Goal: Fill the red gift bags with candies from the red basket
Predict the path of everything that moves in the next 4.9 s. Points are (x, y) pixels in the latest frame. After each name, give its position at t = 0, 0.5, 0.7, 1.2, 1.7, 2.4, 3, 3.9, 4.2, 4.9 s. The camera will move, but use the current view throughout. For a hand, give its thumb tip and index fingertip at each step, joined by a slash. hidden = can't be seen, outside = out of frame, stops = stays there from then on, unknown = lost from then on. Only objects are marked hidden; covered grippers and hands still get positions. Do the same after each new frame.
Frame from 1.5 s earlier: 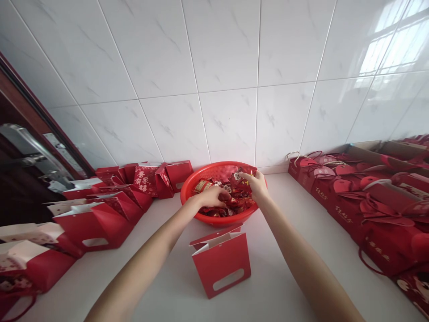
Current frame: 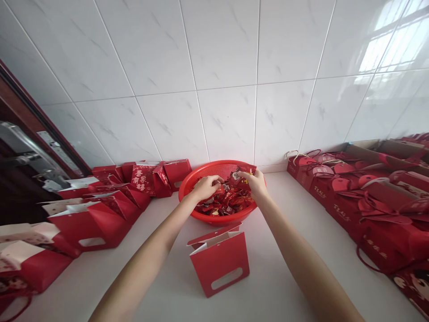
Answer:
small red and gold wrapped candy: hidden hidden hidden hidden hidden hidden hidden (223, 189) (221, 180) (225, 175)
left hand: (219, 184)/(224, 183) (218, 176)/(224, 177) (225, 181)/(229, 179) (226, 179)/(227, 173) (229, 182)/(224, 189) (224, 215)/(234, 210) (213, 189)/(217, 188) (220, 197)/(228, 197) (220, 183)/(225, 179) (223, 177)/(223, 175)
right hand: (237, 172)/(241, 170) (233, 178)/(236, 174) (229, 182)/(232, 179) (228, 181)/(232, 180) (230, 177)/(234, 176) (239, 169)/(243, 169) (239, 170)/(243, 170) (238, 170)/(242, 170) (241, 168)/(245, 169) (231, 169)/(234, 168)

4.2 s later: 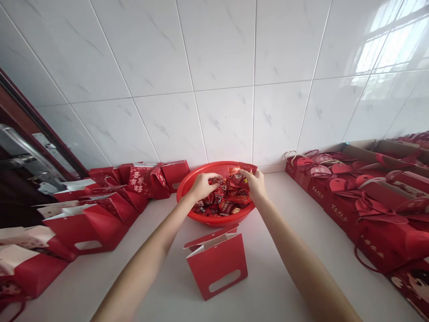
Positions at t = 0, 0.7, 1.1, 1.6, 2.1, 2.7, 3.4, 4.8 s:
bunch of red candy packets: (243, 175) (236, 176) (231, 172) (227, 177) (230, 180) (225, 183) (222, 188) (242, 171)
small red and gold wrapped candy: (219, 182) (223, 177) (211, 174) (203, 178) (205, 191) (196, 183) (198, 183) (187, 176)
left hand: (219, 185)/(224, 180) (221, 179)/(221, 177) (210, 179)/(203, 169) (202, 186)/(193, 169) (212, 187)/(218, 176) (190, 182)/(193, 176) (193, 181)/(199, 177) (181, 188)/(188, 183)
right hand: (239, 170)/(243, 170) (229, 170)/(232, 170) (222, 168)/(225, 157) (217, 177)/(221, 158) (221, 177)/(220, 161) (215, 182)/(217, 167) (210, 189)/(212, 174) (231, 167)/(238, 155)

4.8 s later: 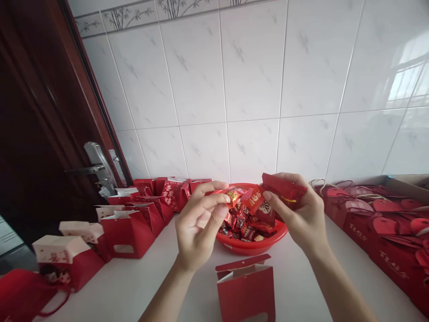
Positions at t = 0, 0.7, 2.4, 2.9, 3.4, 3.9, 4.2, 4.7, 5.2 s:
plain red gift bag with oval window: (246, 292) (246, 292) (246, 292) (247, 286) (247, 271) (248, 273) stops
bunch of red candy packets: (276, 196) (278, 194) (270, 198) (272, 198) (255, 220) (246, 221) (251, 218) (246, 241) (252, 239)
small red and gold wrapped candy: (231, 196) (239, 204) hidden hidden hidden hidden hidden hidden hidden
left hand: (225, 206)/(232, 202) (234, 211)/(243, 212) (242, 225)/(240, 235) (242, 250)/(232, 256) (240, 261)/(245, 243) (243, 266)/(242, 234) (243, 267)/(244, 236) (242, 268)/(241, 226) (242, 267)/(245, 230)
right hand: (266, 191)/(272, 181) (269, 190)/(274, 181) (259, 196)/(261, 185) (260, 197)/(260, 185) (243, 226)/(240, 218) (235, 232)/(234, 222) (250, 217)/(253, 211) (243, 248)/(240, 249) (249, 231)/(250, 230)

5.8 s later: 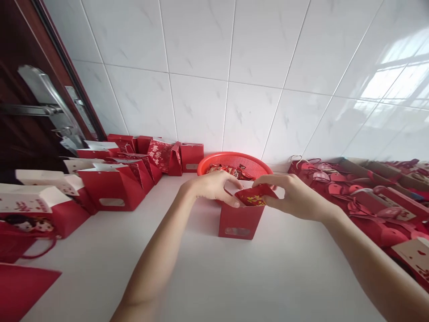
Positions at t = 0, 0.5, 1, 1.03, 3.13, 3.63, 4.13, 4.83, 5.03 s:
bunch of red candy packets: (255, 195) (246, 194) (252, 194) (252, 194) hidden hidden hidden hidden hidden
left hand: (241, 209)/(244, 190) (241, 210)/(242, 191) (241, 210)/(244, 192) (241, 210)/(244, 193) (238, 210)/(245, 192) (237, 212)/(245, 194) (241, 211)/(248, 199) (240, 210)/(246, 195) (234, 199)/(256, 187)

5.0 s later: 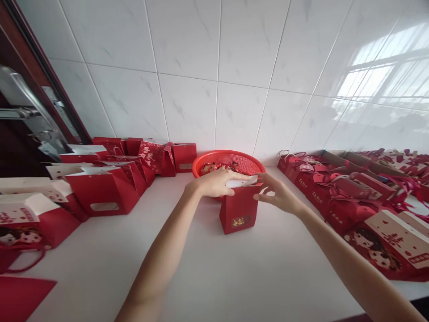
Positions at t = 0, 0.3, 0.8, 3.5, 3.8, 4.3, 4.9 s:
plain red gift bag with oval window: (239, 208) (245, 206) (251, 207) hidden hidden hidden hidden
red floral gift bag with calligraphy: (21, 298) (21, 298) (21, 298) (21, 298) (21, 298) (59, 270) (85, 250)
left hand: (231, 193)/(250, 180) (237, 187)/(246, 181) (245, 198)/(244, 198) (237, 224)/(240, 222) (206, 205)/(210, 203) unknown
right hand: (253, 195)/(250, 178) (257, 187)/(254, 185) (264, 188)/(257, 192) (355, 149)/(365, 161) (283, 206)/(275, 206) (253, 246)/(248, 256) (255, 244)/(252, 254)

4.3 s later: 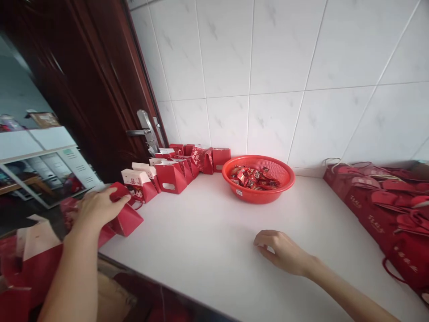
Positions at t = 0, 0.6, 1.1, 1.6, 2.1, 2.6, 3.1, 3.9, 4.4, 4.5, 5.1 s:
red floral gift bag with calligraphy: (147, 205) (159, 202) (183, 199) (240, 217) (241, 210) (238, 210) stops
small red candy packet with pale gold label: hidden hidden hidden hidden hidden hidden hidden (254, 165) (279, 159) stops
right hand: (264, 245)/(258, 252) (267, 243)/(262, 252) (265, 242)/(259, 247) (246, 222)/(245, 206) (246, 220)/(248, 207) (246, 225)/(247, 207) (249, 226)/(248, 205) (254, 167)/(258, 170) (274, 161)/(276, 162) stops

